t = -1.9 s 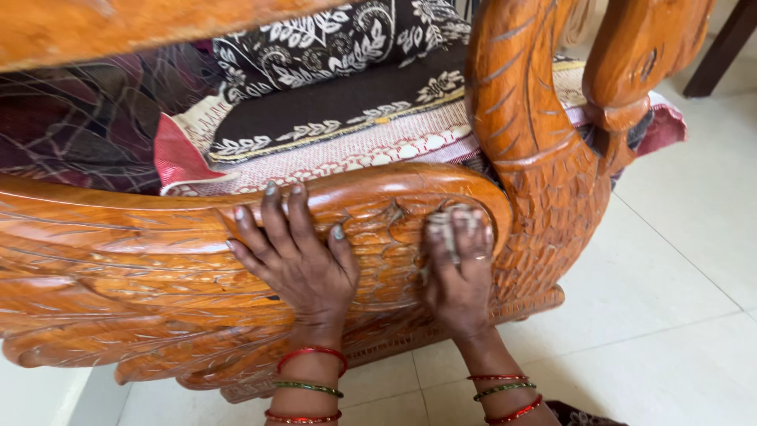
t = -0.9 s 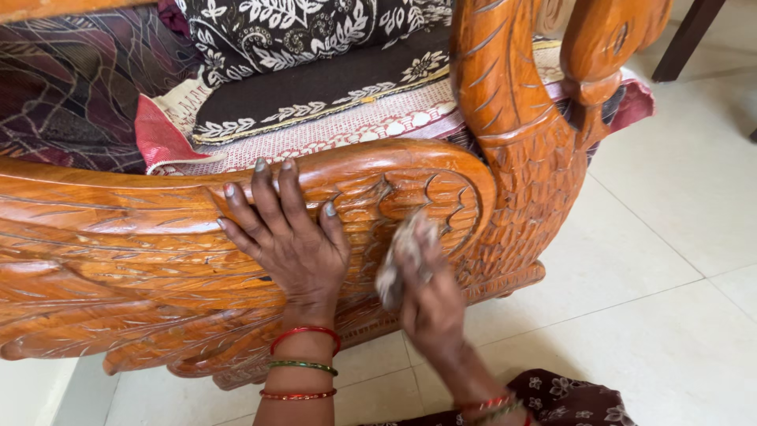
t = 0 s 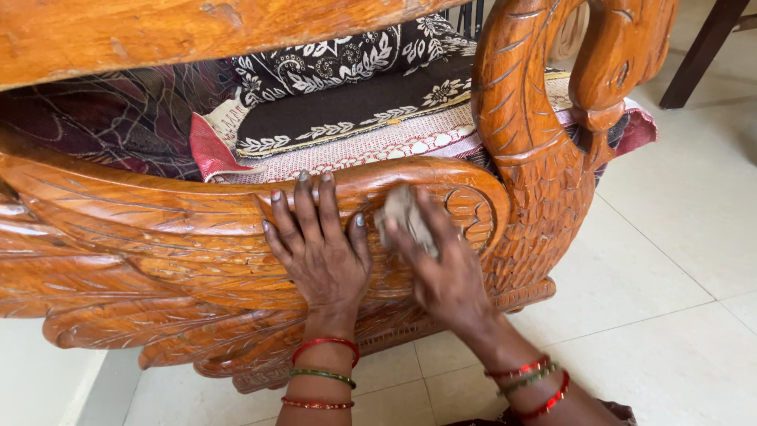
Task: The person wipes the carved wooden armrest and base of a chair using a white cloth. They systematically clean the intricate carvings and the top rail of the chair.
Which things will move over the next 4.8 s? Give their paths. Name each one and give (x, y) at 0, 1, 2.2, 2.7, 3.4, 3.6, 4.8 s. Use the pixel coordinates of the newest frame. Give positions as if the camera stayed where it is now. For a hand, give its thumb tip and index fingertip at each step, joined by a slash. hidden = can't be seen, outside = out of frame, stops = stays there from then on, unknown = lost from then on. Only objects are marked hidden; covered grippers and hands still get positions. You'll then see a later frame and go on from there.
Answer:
small white cloth: (406, 220) (345, 199) (380, 272) (402, 272) (513, 179) (508, 214) (494, 302)
left hand: (357, 218)/(325, 181) (344, 282)/(300, 224) (341, 284)/(296, 235) (348, 288)/(330, 244) (423, 298)/(376, 248) (432, 309)/(402, 250) (434, 302)/(401, 250)
right hand: (417, 263)/(390, 221) (365, 248)/(327, 216) (381, 299)/(347, 278) (414, 310)/(379, 289) (521, 219)/(503, 190) (498, 244)/(501, 208) (487, 305)/(507, 292)

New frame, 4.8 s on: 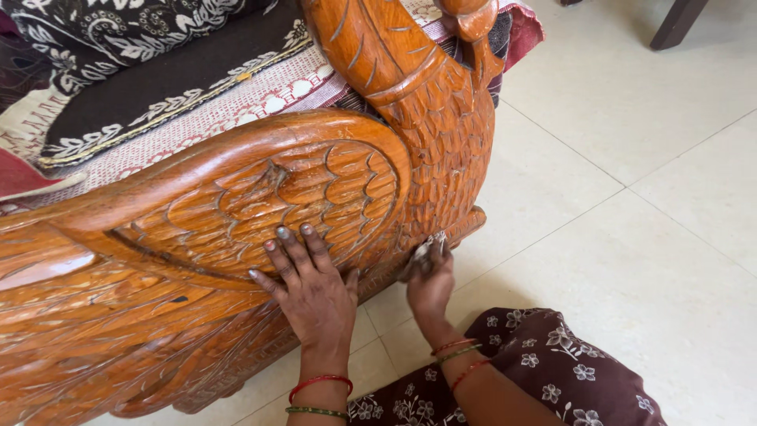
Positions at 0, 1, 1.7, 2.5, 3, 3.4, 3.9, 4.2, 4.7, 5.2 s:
small white cloth: (427, 252) (483, 205) (398, 264) (312, 322) (211, 319) (277, 334) (277, 316) (170, 400) (266, 348) (277, 283)
left hand: (358, 273)/(303, 228) (360, 261)/(295, 233) (343, 293)/(288, 243) (234, 409)/(150, 373) (216, 406)/(132, 376) (203, 409)/(107, 390) outside outside outside outside/(73, 415)
right hand: (420, 257)/(438, 238) (473, 216)/(485, 199) (376, 294)/(414, 252) (314, 330)/(331, 298) (230, 333)/(198, 324) (302, 353)/(265, 348) (308, 335)/(271, 329) (207, 407)/(158, 412) (307, 349)/(279, 347) (322, 300)/(273, 302)

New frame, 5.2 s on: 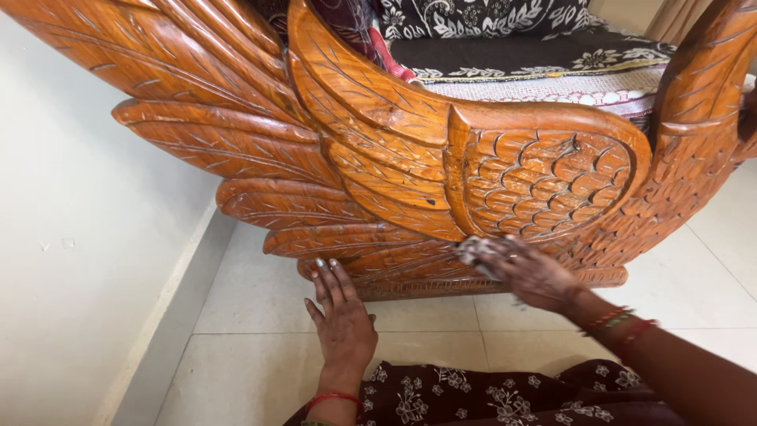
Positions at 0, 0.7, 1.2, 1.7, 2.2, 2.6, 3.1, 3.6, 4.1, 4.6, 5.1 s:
small white cloth: (479, 252) (407, 248) (449, 316) (485, 360) (514, 309) (458, 287) (414, 261) (402, 252) (374, 231) (351, 281) (429, 272)
left hand: (371, 316)/(331, 264) (397, 311)/(350, 253) (455, 342)/(446, 327) (466, 358)/(454, 342) (414, 339)/(371, 301) (396, 324)/(331, 280) (354, 307)/(299, 282) (337, 309)/(285, 288) (324, 287)/(277, 271) (322, 300)/(277, 287) (388, 329)/(313, 288)
right hand: (509, 283)/(470, 265) (438, 283)/(415, 259) (482, 325)/(447, 285) (498, 375)/(480, 340) (526, 331)/(492, 284) (473, 300)/(435, 288) (403, 286)/(386, 252) (401, 280)/(368, 271) (364, 260)/(334, 242) (350, 311)/(322, 295) (430, 291)/(400, 284)

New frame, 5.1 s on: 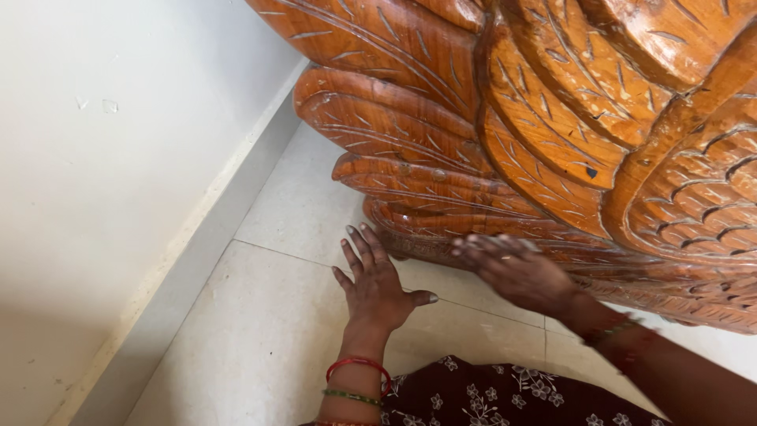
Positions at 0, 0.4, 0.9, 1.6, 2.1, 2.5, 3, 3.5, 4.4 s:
small white cloth: (500, 248) (416, 241) (591, 272) (597, 251) (570, 225) (657, 255) (649, 248) (607, 279) (675, 287)
left hand: (436, 300)/(361, 226) (441, 305)/(364, 220) (486, 298)/(415, 226) (483, 300)/(414, 230) (492, 303)/(429, 226) (493, 307)/(434, 230) (507, 324)/(456, 242) (504, 333)/(455, 254) (500, 327)/(455, 253)
right hand: (493, 270)/(459, 252) (405, 273)/(384, 247) (575, 305)/(541, 278) (581, 278)/(556, 242) (532, 252)/(520, 215) (615, 273)/(595, 242) (608, 260)/(613, 236) (549, 304)/(597, 265) (659, 296)/(667, 275)

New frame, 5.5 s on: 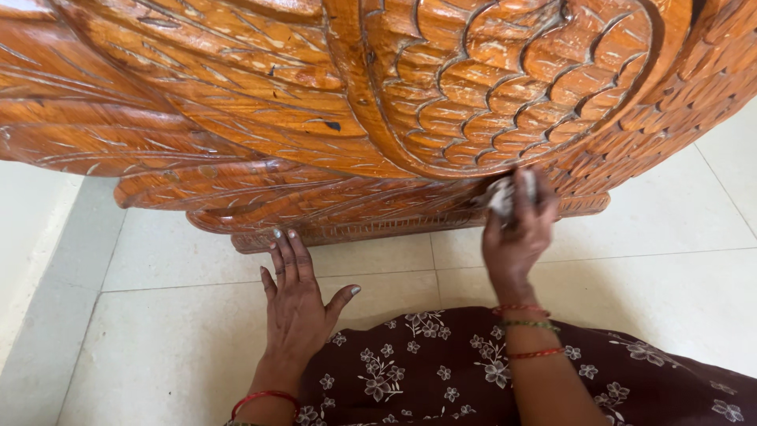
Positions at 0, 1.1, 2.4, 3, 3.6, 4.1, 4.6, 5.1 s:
small white cloth: (506, 196) (422, 219) (450, 216) (353, 204) (473, 214) (406, 222) (605, 205) (430, 194)
left hand: (356, 286)/(289, 235) (365, 287)/(309, 230) (338, 279)/(284, 228) (336, 279)/(282, 227) (354, 285)/(314, 232) (376, 293)/(339, 236) (376, 298)/(341, 238) (386, 322)/(354, 257)
right hand: (495, 198)/(515, 169) (374, 243)/(407, 203) (445, 249)/(408, 241) (336, 238)/(302, 217) (468, 246)/(432, 230) (399, 253)/(369, 234) (597, 236)/(559, 217) (423, 233)/(394, 206)

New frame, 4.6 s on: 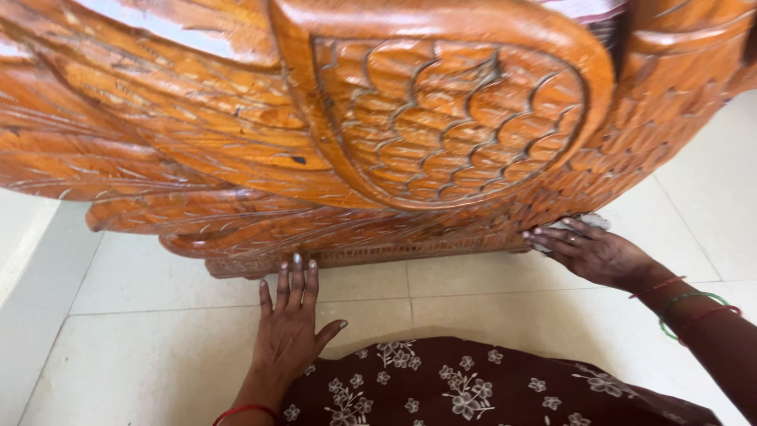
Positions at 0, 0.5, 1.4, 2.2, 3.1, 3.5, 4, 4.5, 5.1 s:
small white cloth: (568, 231) (398, 220) (627, 132) outside (720, 90) (635, 194) (615, 211) (586, 214) (595, 222)
left hand: (345, 322)/(312, 260) (355, 346)/(324, 280) (361, 308)/(354, 291) (621, 237)/(627, 92) (618, 119)/(603, 14) (664, 141)/(664, 31) (654, 130)/(716, 66) (619, 162)/(672, 112) (613, 165)/(666, 119)
right hand: (561, 260)/(525, 242) (392, 257)/(362, 231) (573, 143)/(615, 83) (682, 110)/outside (670, 112)/(743, 64) (631, 194)/(669, 185) (625, 202)/(646, 194) (600, 209)/(603, 201) (582, 235)/(603, 213)

